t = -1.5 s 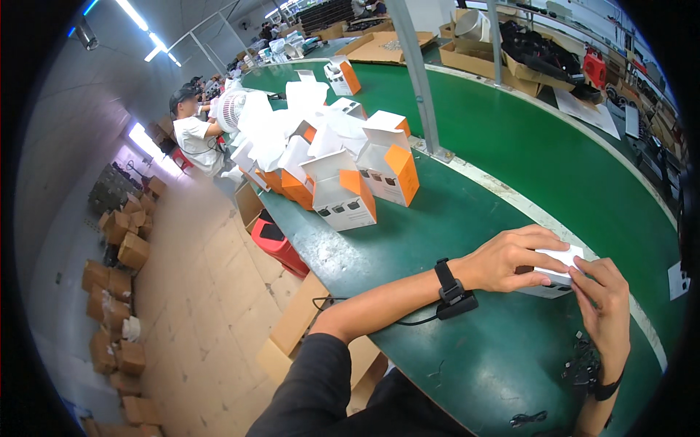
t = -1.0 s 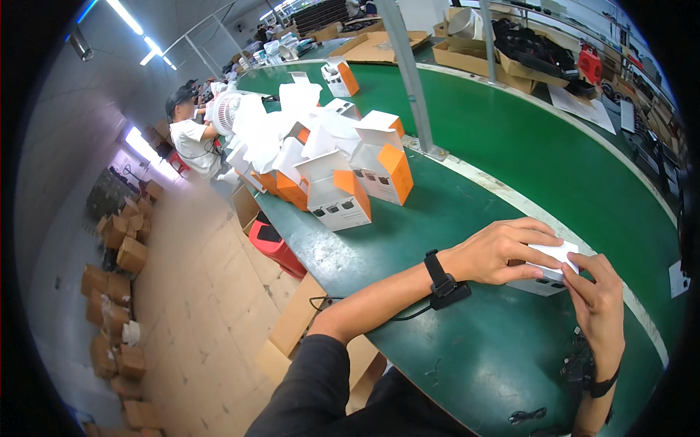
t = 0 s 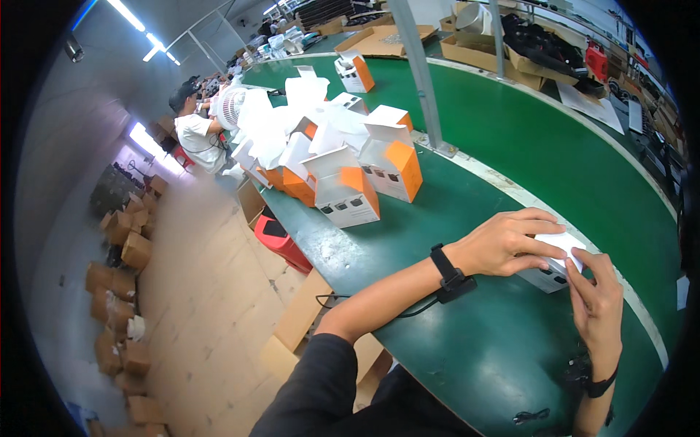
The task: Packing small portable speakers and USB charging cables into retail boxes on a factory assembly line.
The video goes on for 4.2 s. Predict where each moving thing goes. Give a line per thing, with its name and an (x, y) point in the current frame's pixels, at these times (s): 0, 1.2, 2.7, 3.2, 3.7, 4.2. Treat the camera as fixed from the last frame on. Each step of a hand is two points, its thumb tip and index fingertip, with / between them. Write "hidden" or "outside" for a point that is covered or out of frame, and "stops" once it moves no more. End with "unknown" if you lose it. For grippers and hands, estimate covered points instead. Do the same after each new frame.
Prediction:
white and orange speaker box: (553, 262) (554, 254) (551, 241) (557, 254) (554, 242) (554, 248)
left hand: (543, 270)/(563, 255) (548, 263)/(563, 247) (526, 235)/(544, 233) (534, 255)/(557, 251) (532, 254)/(555, 240) (534, 253)/(550, 238)
right hand: (578, 279)/(571, 260) (582, 272)/(575, 253) (578, 264)/(576, 237) (570, 278)/(584, 217) (563, 263)/(563, 225) (569, 262)/(567, 237)

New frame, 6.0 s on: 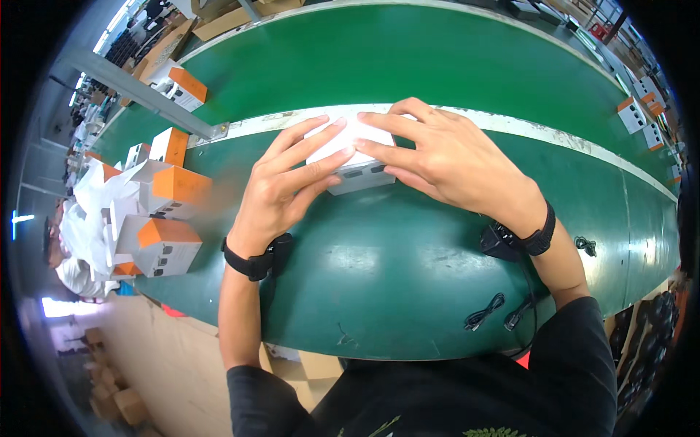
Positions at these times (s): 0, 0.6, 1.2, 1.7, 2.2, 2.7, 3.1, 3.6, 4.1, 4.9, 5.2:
white and orange speaker box: (355, 155) (367, 155) (361, 147) (360, 145) (358, 145) (364, 150) (350, 140) (350, 173) (334, 198) (376, 230) (371, 208)
left hand: (336, 182)/(353, 151) (352, 181)/(355, 158) (358, 176)/(350, 117) (358, 179)/(351, 118) unknown
right hand: (397, 168)/(367, 142) (415, 171)/(381, 140) (403, 160)/(369, 117) (404, 158)/(367, 119) (403, 158)/(366, 118) (404, 164)/(369, 124) (383, 161)/(364, 124) (366, 213)/(359, 110) (371, 242)/(358, 114) (401, 263)/(356, 163) (408, 233)/(362, 142)

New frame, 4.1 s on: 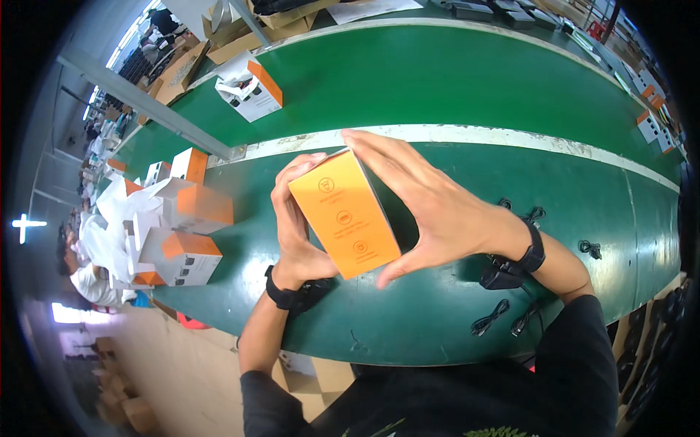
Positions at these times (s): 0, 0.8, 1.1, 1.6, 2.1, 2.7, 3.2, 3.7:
white and orange speaker box: (345, 213) (375, 243) (363, 228) (333, 210) (355, 204) (358, 212) (340, 212) (352, 202)
left hand: (378, 242)/(312, 164) (390, 277)/(354, 189) (393, 258)/(366, 178) (383, 272)/(288, 157) (389, 256)/(320, 141) (390, 262)/(328, 147) (387, 269)/(299, 146) (386, 249)/(317, 137)
right hand: (378, 252)/(363, 140) (407, 271)/(362, 182) (414, 244)/(368, 163) (407, 252)/(387, 121) (416, 234)/(386, 139) (417, 241)/(384, 168) (401, 259)/(414, 101) (407, 238)/(393, 107)

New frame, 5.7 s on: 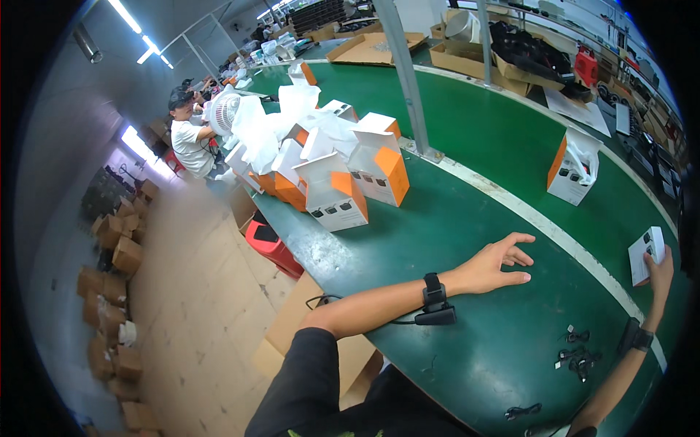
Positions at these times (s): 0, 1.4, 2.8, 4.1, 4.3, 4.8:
white and orange speaker box: (646, 256) (658, 281) stops
white and orange speaker box: (573, 168) (577, 185) (537, 275) (546, 275) (543, 273) (538, 278)
coiled black USB cable: (576, 335) (576, 335) (576, 335) (515, 277) hidden hidden
left hand: (520, 278)/(525, 239) (506, 279)/(516, 248) (513, 278)/(510, 224) (504, 258)/(509, 222) (505, 258)/(509, 227) (510, 258)/(515, 240)
right hand: (638, 267)/(648, 251) (564, 194)/(592, 161) (527, 332)/(535, 315) (527, 304)/(529, 291) (532, 291)/(535, 274) (534, 302)/(529, 277)

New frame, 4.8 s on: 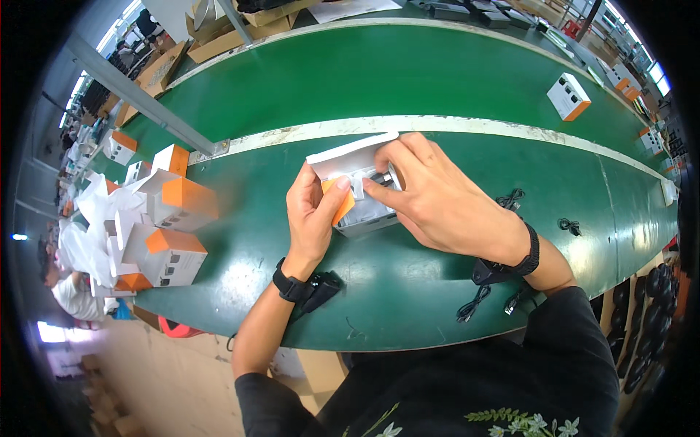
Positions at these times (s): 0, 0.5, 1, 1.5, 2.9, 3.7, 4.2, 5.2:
white and orange speaker box: (359, 191) (304, 192) (173, 328) (111, 326) (464, 48) (525, 61) stops
left hand: (344, 179)/(343, 156) (357, 178)/(352, 146) (379, 194)/(391, 165) (384, 214)/(393, 181) (312, 158)/(326, 146) (315, 162)/(323, 151) (307, 157)/(317, 147) (314, 162)/(323, 154)
right hand: (407, 203)/(377, 184) (403, 216)/(379, 194) (426, 199)/(422, 171) (414, 198)/(400, 179) (476, 55)/(493, 33) (472, 186)/(463, 146) (475, 180)/(464, 143) (479, 182)/(467, 146)

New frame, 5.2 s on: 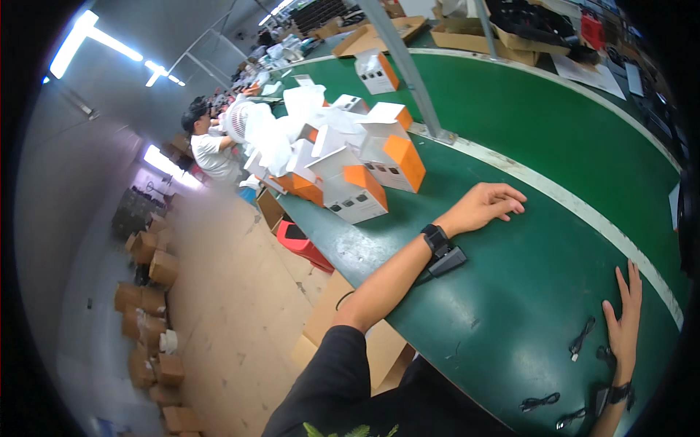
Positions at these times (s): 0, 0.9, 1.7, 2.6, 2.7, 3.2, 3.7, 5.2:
left hand: (519, 202)/(527, 200) (518, 202)/(526, 198) (507, 198)/(508, 193) stops

